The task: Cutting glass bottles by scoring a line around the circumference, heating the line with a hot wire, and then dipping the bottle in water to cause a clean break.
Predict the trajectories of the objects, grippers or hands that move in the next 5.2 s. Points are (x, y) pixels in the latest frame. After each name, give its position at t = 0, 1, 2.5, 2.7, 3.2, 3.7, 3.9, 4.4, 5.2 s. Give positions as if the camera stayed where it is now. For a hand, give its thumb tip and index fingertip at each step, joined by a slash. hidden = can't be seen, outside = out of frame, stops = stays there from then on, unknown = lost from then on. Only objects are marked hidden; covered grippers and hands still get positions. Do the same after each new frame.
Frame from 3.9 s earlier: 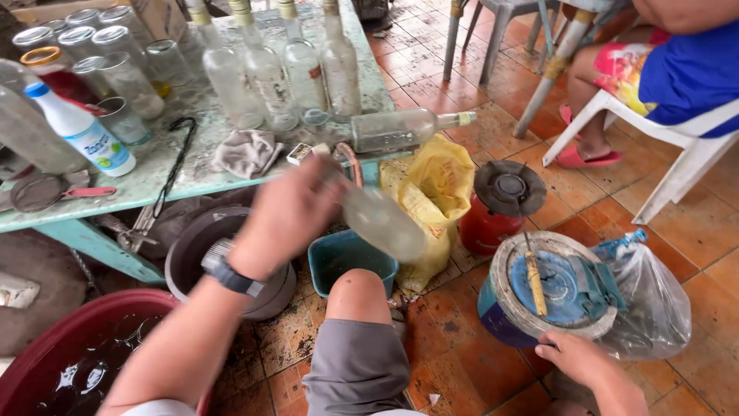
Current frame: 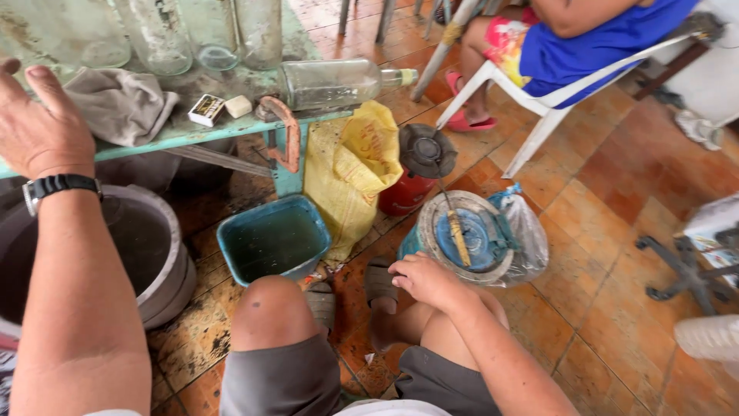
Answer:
left hand: (37, 65)/(13, 59) (38, 74)/(28, 68) (254, 215)/(246, 242) (265, 210)/(265, 211) (266, 200)/(269, 204) (272, 194)/(271, 197) (276, 195)/(275, 221) (346, 239)/(336, 256) (303, 213)/(302, 222)
right hand: (395, 280)/(390, 276) (324, 320)/(327, 312) (342, 294)/(341, 295) (339, 293)/(336, 290) (338, 294)/(338, 285) (340, 293)/(338, 286) (342, 287)/(345, 285) (341, 242)/(334, 220) (457, 214)/(463, 209)

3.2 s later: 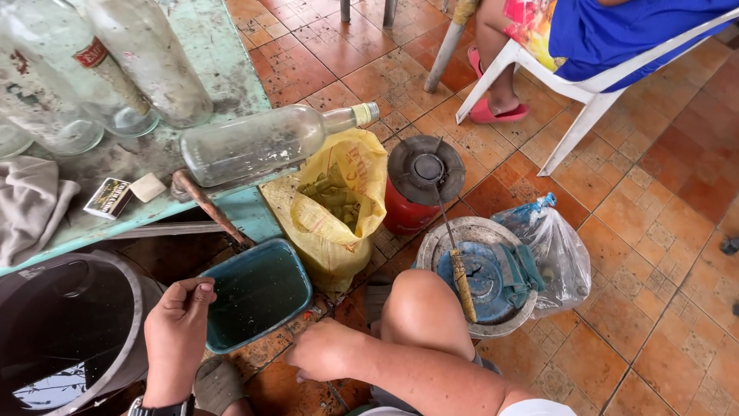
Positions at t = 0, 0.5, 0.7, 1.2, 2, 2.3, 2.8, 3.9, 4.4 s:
wire loop tool with wooden handle: (449, 235) (449, 235) (449, 235) (449, 235) (456, 251) (452, 243) (451, 245) (419, 172) (371, 217)
left hand: (205, 286)/(213, 286) (215, 275)/(218, 275) (218, 278)/(222, 304) (301, 324)/(298, 335) (252, 294)/(258, 298) (260, 283)/(263, 287) (261, 282)/(260, 281) (247, 283)/(243, 274) (257, 217)/(249, 201)
right hand: (300, 380)/(305, 364) (300, 383)/(302, 369) (304, 374)/(311, 367) (299, 324)/(286, 301) (455, 262)/(466, 250) (448, 264)/(467, 248) (447, 267)/(463, 261) (419, 230)/(414, 221) (380, 253)/(362, 260)

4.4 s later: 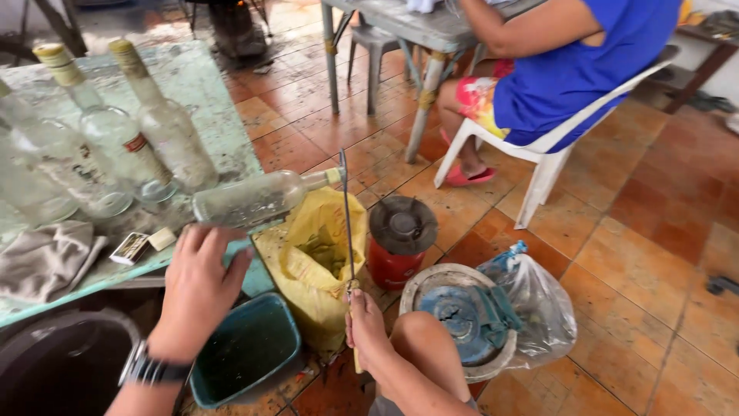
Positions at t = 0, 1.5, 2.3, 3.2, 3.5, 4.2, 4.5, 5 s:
clear unlabeled glass bottle with yellow neck band: (256, 199) (270, 196) (272, 200) (275, 196) (273, 196) (272, 195) (275, 194) (270, 190)
wire loop tool with wooden handle: (351, 263) (314, 271) (313, 276) (315, 276) (316, 275) stops
left hand: (245, 251)/(240, 239) (255, 223)/(244, 178) (253, 227)/(243, 181) (256, 228)/(245, 185) (256, 224)/(245, 178) (254, 226)/(243, 185) (254, 223)/(244, 177) (251, 218)/(245, 179)
right hand: (356, 290)/(342, 298) (329, 310)/(326, 331) (329, 312)/(325, 331) (328, 312)/(326, 329) (328, 311)/(327, 328) (330, 309)/(326, 325) (330, 308)/(329, 330) (329, 310)/(328, 331)

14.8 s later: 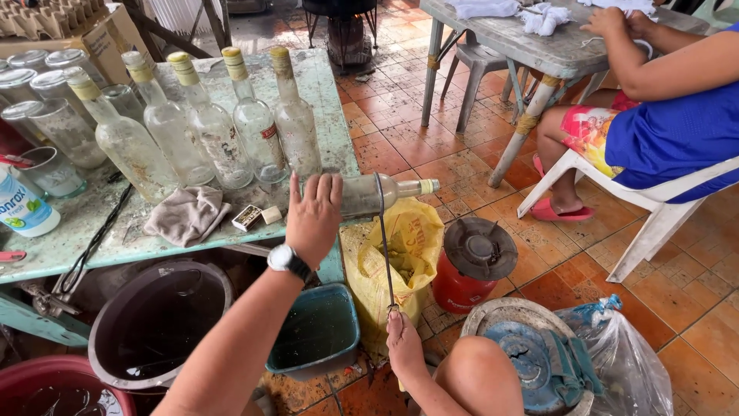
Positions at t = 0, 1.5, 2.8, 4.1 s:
wire loop tool with wooden handle: (389, 275) (389, 275) (390, 277) (404, 286)
right hand: (394, 311)/(390, 331) (394, 311)/(391, 330) (395, 312)/(392, 332) (409, 313)/(396, 336)

